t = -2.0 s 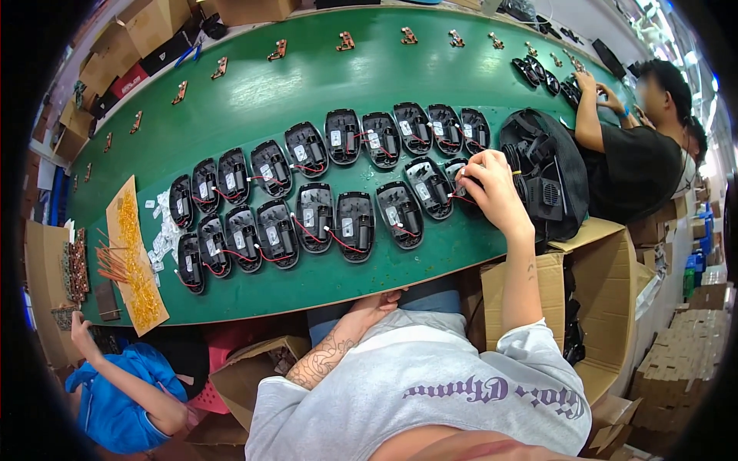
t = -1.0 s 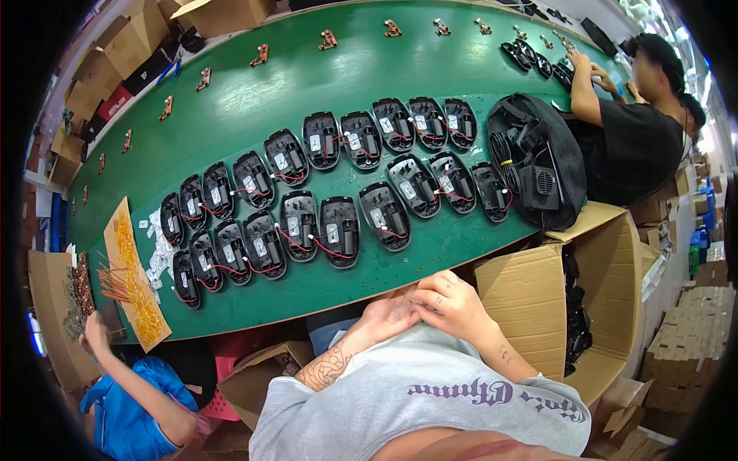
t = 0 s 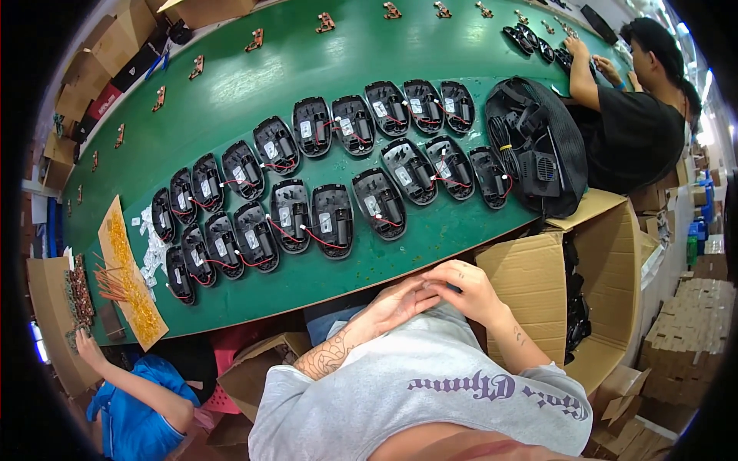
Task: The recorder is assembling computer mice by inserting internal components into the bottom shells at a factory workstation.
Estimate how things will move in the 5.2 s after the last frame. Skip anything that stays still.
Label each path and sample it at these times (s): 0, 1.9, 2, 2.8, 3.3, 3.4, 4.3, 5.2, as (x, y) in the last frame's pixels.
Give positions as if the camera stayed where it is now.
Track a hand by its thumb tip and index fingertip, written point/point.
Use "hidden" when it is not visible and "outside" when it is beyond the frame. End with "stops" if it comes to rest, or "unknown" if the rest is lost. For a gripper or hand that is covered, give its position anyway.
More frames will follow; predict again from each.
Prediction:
black mouse bottom shell: (457, 107) (457, 107) (457, 107) (457, 103) (471, 55) (476, 48) (515, 35) (515, 35)
black mouse bottom shell: (423, 106) (423, 106) (423, 106) (423, 106) (444, 54) (449, 46) (462, 27) (462, 27)
black mouse bottom shell: (387, 108) (387, 108) (387, 108) (387, 108) (387, 108) (387, 108) (387, 108) (377, 32)
black mouse bottom shell: (353, 126) (353, 126) (353, 126) (353, 126) (353, 126) (353, 126) (353, 126) (332, 68)
black mouse bottom shell: (311, 126) (311, 126) (311, 126) (311, 126) (311, 126) (311, 126) (311, 126) (312, 104)
left hand: (419, 276)/(432, 272) (119, 235)/(117, 229) (120, 235)/(118, 230) (452, 114)/(452, 84) (468, 63)/(463, 44) (475, 55)/(468, 36) (420, 81)/(405, 49) (364, 47)/(350, 24)
right hand: (433, 288)/(428, 278) (500, 175)/(492, 162) (496, 177)/(488, 166) (436, 245)/(424, 244) (452, 233)/(449, 226) (455, 227)/(452, 220) (456, 212)/(450, 210) (443, 203)/(435, 205)

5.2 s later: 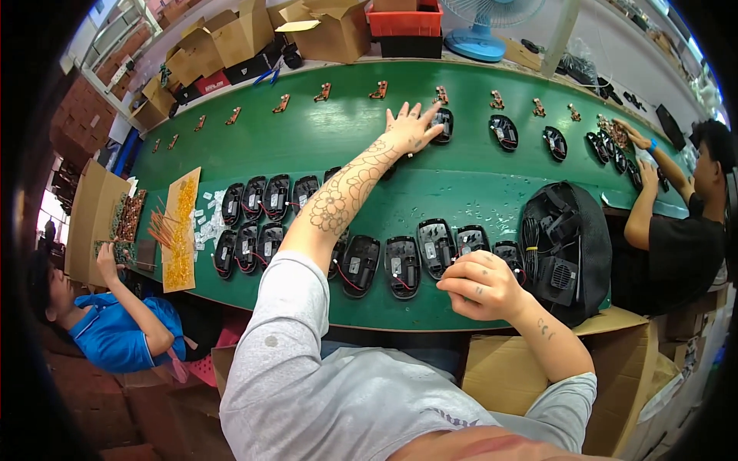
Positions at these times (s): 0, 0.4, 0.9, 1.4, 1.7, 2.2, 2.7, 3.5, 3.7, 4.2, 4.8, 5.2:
black mouse bottom shell: (404, 144) (359, 126) (367, 123) stops
black mouse bottom shell: (384, 167) (359, 156) (342, 150) (318, 122) (326, 115) stops
black mouse bottom shell: (347, 188) (347, 188) (347, 188) (347, 188) (340, 190) (340, 170) (324, 153) (289, 130) stops
black mouse bottom shell: (306, 194) (306, 194) (306, 194) (306, 194) (308, 195) (310, 181) (295, 162) (262, 151) (254, 149) (238, 144) (245, 136) (245, 136)
black mouse bottom shell: (277, 197) (277, 197) (277, 197) (277, 197) (277, 197) (277, 197) (277, 197) (277, 197) (277, 197) (277, 197) (286, 197) (291, 181)
black mouse bottom shell: (254, 197) (254, 197) (254, 197) (254, 197) (254, 197) (254, 197) (254, 197) (254, 197) (254, 197) (254, 197) (254, 195) (261, 181)
left hand: (440, 129)/(434, 104) (388, 117)/(376, 91) (359, 157)/(337, 130) (331, 123)/(321, 101) (341, 192)/(331, 161) (343, 174)/(340, 147) (325, 154)/(324, 133) (291, 132)/(293, 113) (285, 128)/(283, 111) (260, 131)/(253, 117) (292, 198)/(281, 173) (299, 179)/(289, 157)
right hand: (455, 287)/(444, 285) (456, 284)/(445, 284) (458, 282)/(447, 283) (457, 282)/(446, 282) (461, 292)/(448, 293) (457, 290)/(447, 288) (459, 287)/(449, 286) (458, 287)/(445, 285) (462, 287)/(450, 284) (481, 258)/(469, 255) (482, 256)/(472, 253) (486, 254)/(476, 251)

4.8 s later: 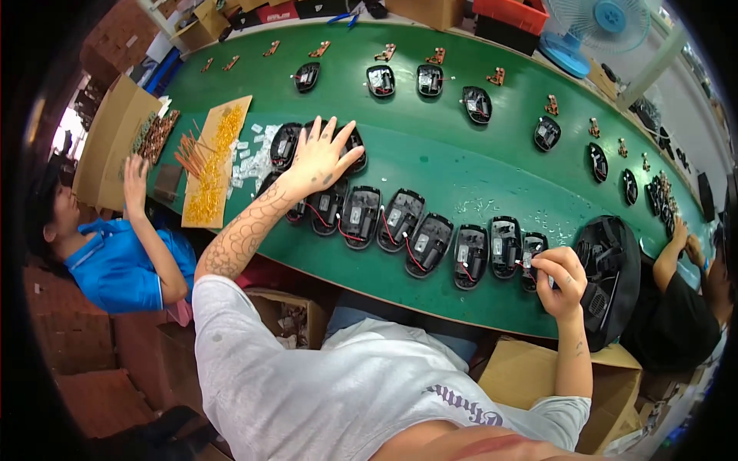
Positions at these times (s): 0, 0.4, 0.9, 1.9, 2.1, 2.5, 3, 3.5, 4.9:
black mouse bottom shell: (352, 150) (359, 136) (336, 113) (278, 96) (272, 85) (266, 75) (279, 71) stops
black mouse bottom shell: (315, 138) (324, 127) (301, 115) (261, 100) (256, 90) (249, 82) (241, 83) (232, 85) (232, 85)
left hand: (358, 153)/(350, 123) (368, 134)/(360, 108) (342, 111)/(345, 95) (287, 93)/(290, 81) (283, 85)/(286, 72) (272, 72)/(273, 60) (236, 90)/(244, 70) (295, 71)/(294, 60) (343, 216)/(325, 178)

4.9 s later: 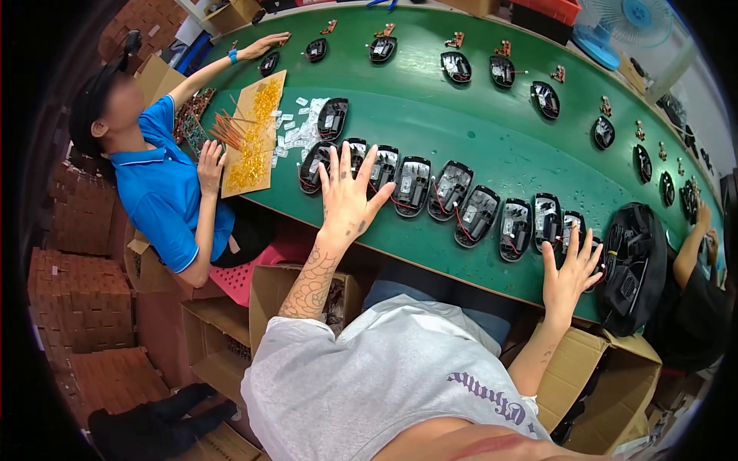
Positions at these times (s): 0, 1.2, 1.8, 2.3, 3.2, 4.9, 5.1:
black mouse bottom shell: (593, 265) (590, 255) (591, 255) (591, 242) (597, 217) (601, 229) (601, 229)
black mouse bottom shell: (573, 237) (568, 232) (572, 231) (567, 226) (573, 204) hidden hidden
black mouse bottom shell: (547, 224) (543, 209) (547, 203) (547, 203) (547, 203) hidden hidden
black mouse bottom shell: (514, 229) (514, 229) (514, 229) (514, 229) (539, 180) hidden hidden
black mouse bottom shell: (476, 217) (479, 219) (489, 193) (494, 182) (502, 161) hidden hidden
black mouse bottom shell: (450, 190) (460, 178) (462, 166) (466, 157) (474, 140) hidden hidden
black mouse bottom shell: (412, 186) (412, 186) (433, 170) (452, 155) (452, 155) hidden hidden
left hand: (389, 186)/(372, 148) (478, 258)/(501, 218) (487, 227)/(503, 185) unknown
right hand: (545, 246)/(575, 227) (506, 252)/(535, 214) (525, 237)/(549, 212) (530, 249)/(562, 210) (546, 231)/(573, 196) (597, 302)/(597, 295) (598, 302)/(598, 294)

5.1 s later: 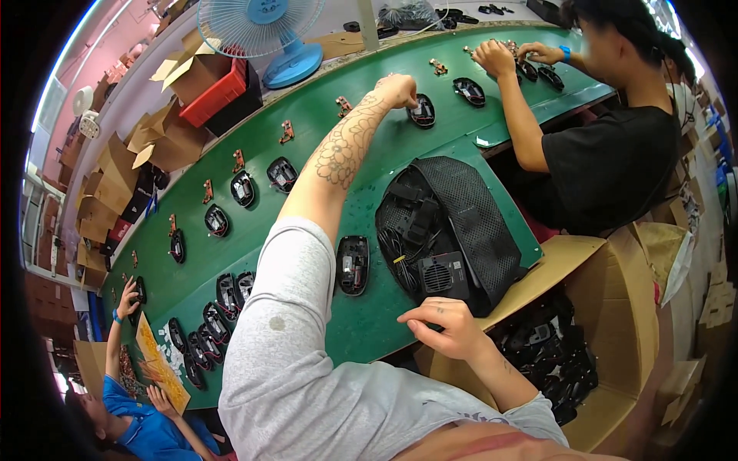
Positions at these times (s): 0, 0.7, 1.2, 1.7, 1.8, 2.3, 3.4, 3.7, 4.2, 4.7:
black mouse bottom shell: (421, 111) (425, 109) (428, 107) (426, 106) (431, 107) (431, 103) (437, 104) (440, 103) (442, 102) (448, 102)
left hand: (410, 108)/(407, 102) (419, 103)/(418, 95) (421, 98)/(419, 92) (420, 80)/(422, 81) (423, 85)/(423, 83) (418, 84)/(419, 84) (427, 88)/(426, 87) (430, 89)/(431, 85) (431, 97)/(435, 93) (439, 99)/(439, 95)

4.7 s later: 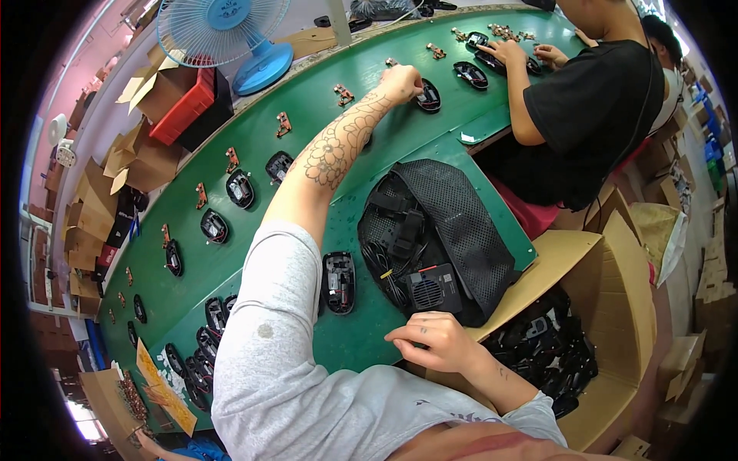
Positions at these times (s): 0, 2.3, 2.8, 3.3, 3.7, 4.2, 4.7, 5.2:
black mouse bottom shell: (339, 282) (339, 282) (339, 282) (339, 282) (339, 282) (339, 282) (339, 268) (338, 243)
black mouse bottom shell: (302, 288) (302, 288) (302, 288) (302, 288) (302, 288) (302, 288) (304, 285) (318, 268)
left hand: (417, 92)/(416, 88) (363, 118)/(353, 112) (354, 107)/(353, 107) (350, 103)/(362, 104) (341, 106)/(358, 95) (258, 341)/(254, 315) (250, 356)/(229, 331) (273, 322)/(258, 292)

